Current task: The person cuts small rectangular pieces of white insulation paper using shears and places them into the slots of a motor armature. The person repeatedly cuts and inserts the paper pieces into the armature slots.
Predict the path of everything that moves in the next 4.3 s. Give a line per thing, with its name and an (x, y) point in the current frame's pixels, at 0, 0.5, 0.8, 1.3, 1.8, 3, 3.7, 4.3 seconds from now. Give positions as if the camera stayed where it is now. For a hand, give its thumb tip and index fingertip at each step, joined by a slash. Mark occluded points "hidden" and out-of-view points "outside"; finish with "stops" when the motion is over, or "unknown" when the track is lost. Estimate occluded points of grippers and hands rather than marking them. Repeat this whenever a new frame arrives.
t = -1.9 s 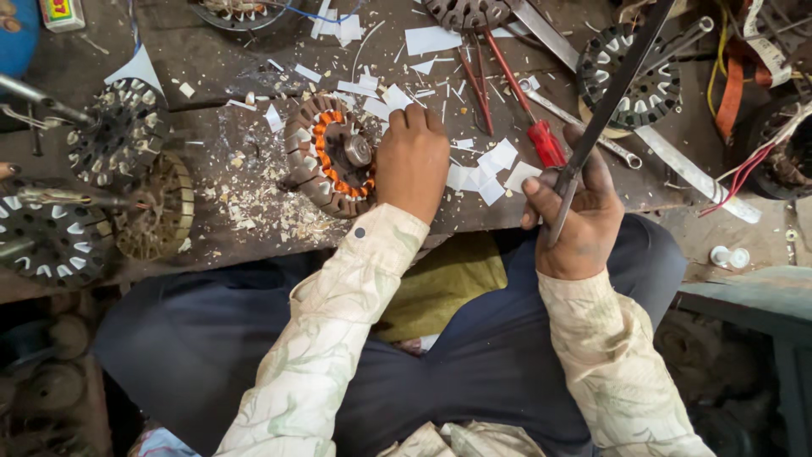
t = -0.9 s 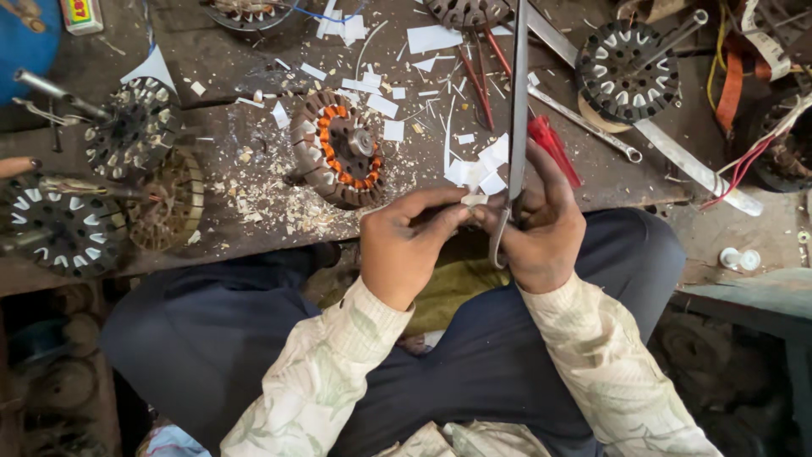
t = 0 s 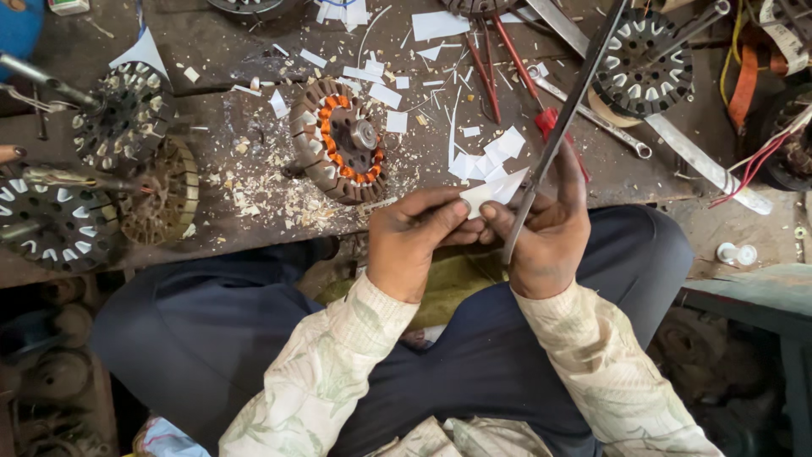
large metal shears: (562, 124) (562, 128) (557, 129) (541, 143) (423, 205) (507, 151) (576, 149) (410, 227)
white insulation paper strip: (490, 193) (492, 191) (492, 191) (444, 158) (386, 127) (432, 183) (479, 207) (378, 185)
left hand: (455, 209)/(460, 197) (460, 210)/(462, 194) (459, 213)/(461, 197) (409, 191)/(405, 174) (351, 159)/(350, 141) (414, 192)/(418, 178) (467, 213)/(466, 206) (365, 188)/(366, 178)
right hand: (489, 209)/(559, 137) (486, 205)/(558, 138) (484, 206)/(556, 140) (506, 234)/(526, 168) (440, 297)/(426, 228) (476, 242)/(490, 173) (490, 218)/(518, 163) (463, 316)/(418, 252)

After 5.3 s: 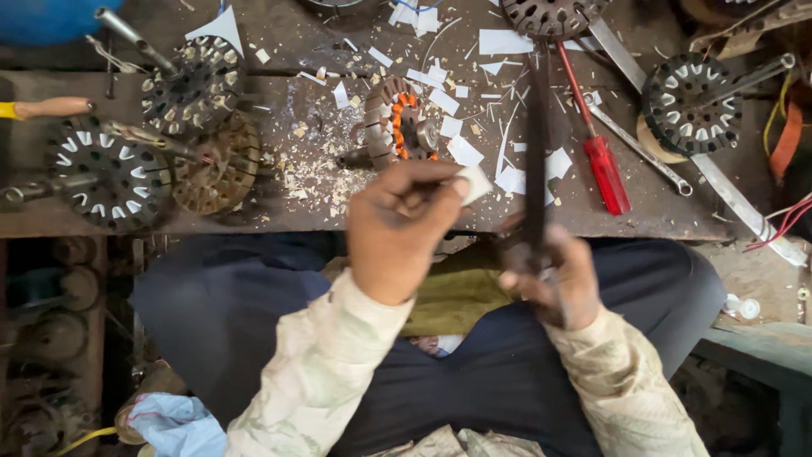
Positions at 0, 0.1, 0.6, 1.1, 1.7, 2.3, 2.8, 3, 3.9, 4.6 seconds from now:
large metal shears: (537, 184) (614, 166) (573, 142) (551, 106) stops
white insulation paper strip: (473, 184) (506, 192) (481, 178) (451, 161) (472, 179) (495, 189) (500, 189) (499, 189) (501, 190) (504, 197)
white paper offcut: (464, 151) (464, 151) (464, 151) (464, 151) (489, 164) (523, 181) (530, 180) (530, 180) (531, 184) (533, 186)
left hand: (457, 190)/(456, 174) (493, 197)/(491, 179) (461, 164)/(454, 156) (447, 167)/(435, 152) (468, 183)/(461, 171) (481, 203)/(475, 184) (479, 197)/(481, 182) (477, 196)/(480, 181) (484, 203)/(482, 186) (491, 209)/(491, 193)
right hand: (501, 280)/(508, 228) (538, 255)/(553, 201) (554, 209)/(606, 157) (586, 131)/(589, 118) (492, 158)/(510, 145) (512, 203)/(530, 180) (515, 200)/(530, 179) (514, 201)/(529, 180) (516, 203)/(528, 185) (522, 200)/(525, 189)

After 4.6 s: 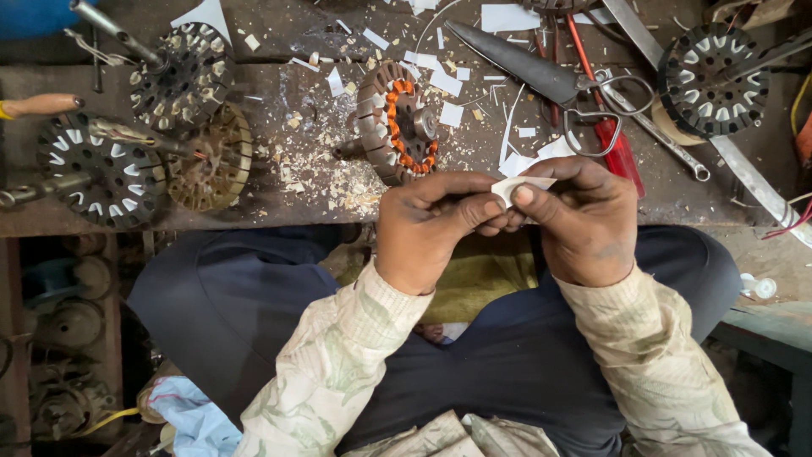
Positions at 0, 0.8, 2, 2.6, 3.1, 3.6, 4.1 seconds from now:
large metal shears: (553, 84) (553, 84) (516, 201) (502, 230) stops
white insulation paper strip: (506, 189) (506, 185) (416, 144) (471, 168) stops
white paper offcut: (533, 184) (533, 179) (432, 141) (479, 172) (487, 172) stops
left hand: (491, 203)/(491, 184) (488, 197)/(488, 179) (402, 156)/(400, 142) (457, 178)/(450, 167) stops
right hand: (526, 192)/(529, 180) (522, 189)/(523, 177) (530, 272)/(511, 222) (491, 306)/(477, 237) (488, 297)/(483, 235) stops

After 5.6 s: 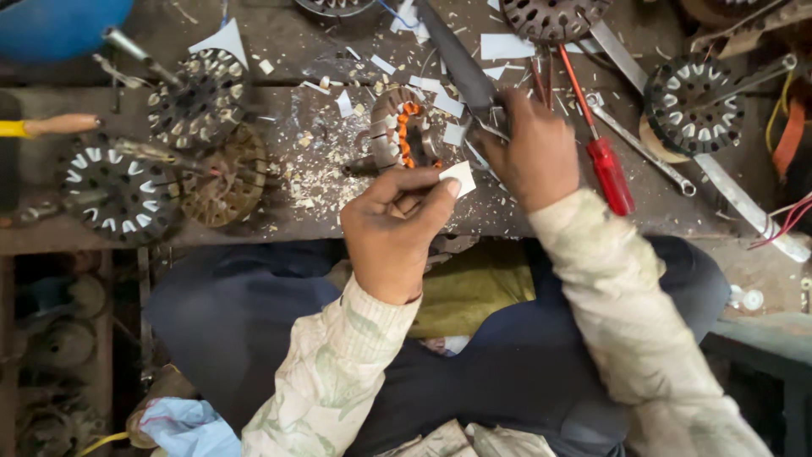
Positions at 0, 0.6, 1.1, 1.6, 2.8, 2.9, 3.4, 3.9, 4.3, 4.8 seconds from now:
large metal shears: (475, 89) (474, 66) stops
white insulation paper strip: (458, 179) (488, 188) (493, 199) (492, 203) (487, 205) (485, 206) (484, 207) (469, 202) (312, 136) (452, 213)
bunch of cut white paper pieces: (544, 179) (544, 179) (544, 179) (540, 177) (542, 182) (553, 181) (573, 174) (573, 174) (573, 174) (532, 184)
left hand: (449, 190)/(440, 178) (481, 203)/(474, 190) (486, 208)/(484, 190) (482, 213)/(480, 194) (479, 216)/(477, 197) (477, 217)/(474, 196) (476, 219)/(472, 198) (455, 216)/(448, 195) (298, 147)/(277, 132) (437, 226)/(436, 211)
right hand: (482, 135)/(504, 98) (522, 194)/(511, 165) (586, 160)/(591, 149) (571, 175)/(584, 157) (548, 201)/(552, 163) (556, 197)/(565, 166) (621, 149)/(636, 126) (626, 140)/(641, 123) (589, 148)/(605, 127) (536, 195)/(531, 163)

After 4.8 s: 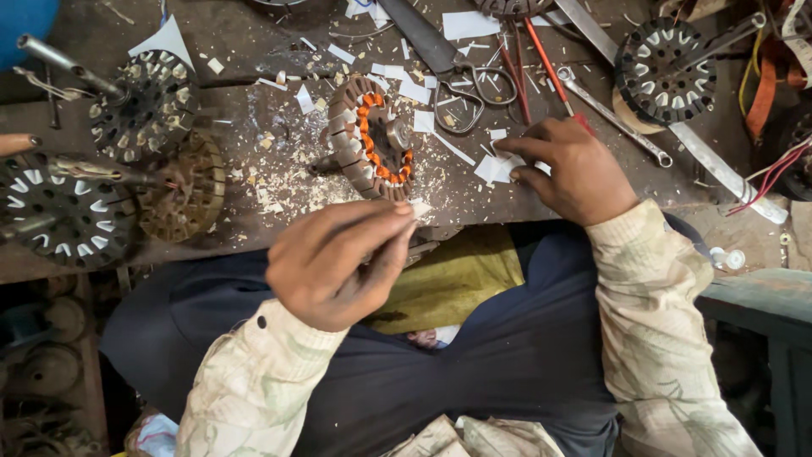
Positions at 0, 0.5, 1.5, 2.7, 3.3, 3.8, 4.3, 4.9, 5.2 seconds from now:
white insulation paper strip: (417, 208) (435, 220) (442, 228) (449, 231) (449, 233) (451, 234) (450, 235) (354, 183) (351, 181)
bunch of cut white paper pieces: (507, 166) (510, 165) (520, 162) (541, 159) (537, 157) (522, 159) (526, 156) (518, 159) (527, 158)
left hand: (405, 222)/(398, 208) (426, 232)/(419, 220) (427, 244)/(427, 232) (433, 249)/(436, 234) (433, 250)/(435, 236) (435, 250)/(438, 235) (434, 251)/(437, 237) (342, 195)/(327, 181) (339, 194)/(323, 183)
right hand: (513, 178)/(504, 145) (513, 180)/(512, 146) (520, 177)/(529, 147) (544, 167)/(556, 149) (555, 126)/(567, 118) (518, 171)/(524, 138) (523, 166)/(527, 134) (508, 153)/(516, 108) (522, 135)/(530, 109)

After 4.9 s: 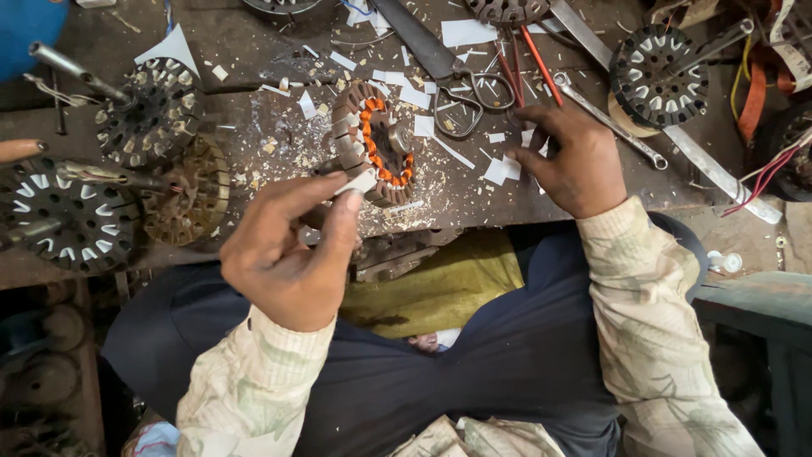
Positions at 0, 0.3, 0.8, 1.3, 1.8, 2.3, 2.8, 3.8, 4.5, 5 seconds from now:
white insulation paper strip: (360, 183) (357, 181) (385, 193) (387, 197) (388, 199) (393, 200) (393, 201) (398, 202) stops
bunch of cut white paper pieces: (520, 161) (529, 160) (542, 152) (553, 151) (556, 151) (555, 157) (550, 159) (532, 170) stops
left hand: (349, 195)/(334, 181) (346, 194)/(330, 183) (375, 207)/(361, 190) (378, 211)/(365, 191) (381, 211)/(365, 196) (386, 214)/(371, 193) stops
right hand: (510, 155)/(518, 111) (523, 137)/(531, 111) (501, 198)/(523, 159) (485, 192)/(508, 147) (500, 190)/(519, 149) (500, 208)/(522, 169) (500, 205)/(531, 167) (490, 210)/(511, 175) (488, 212)/(504, 179) (514, 197)/(530, 170)

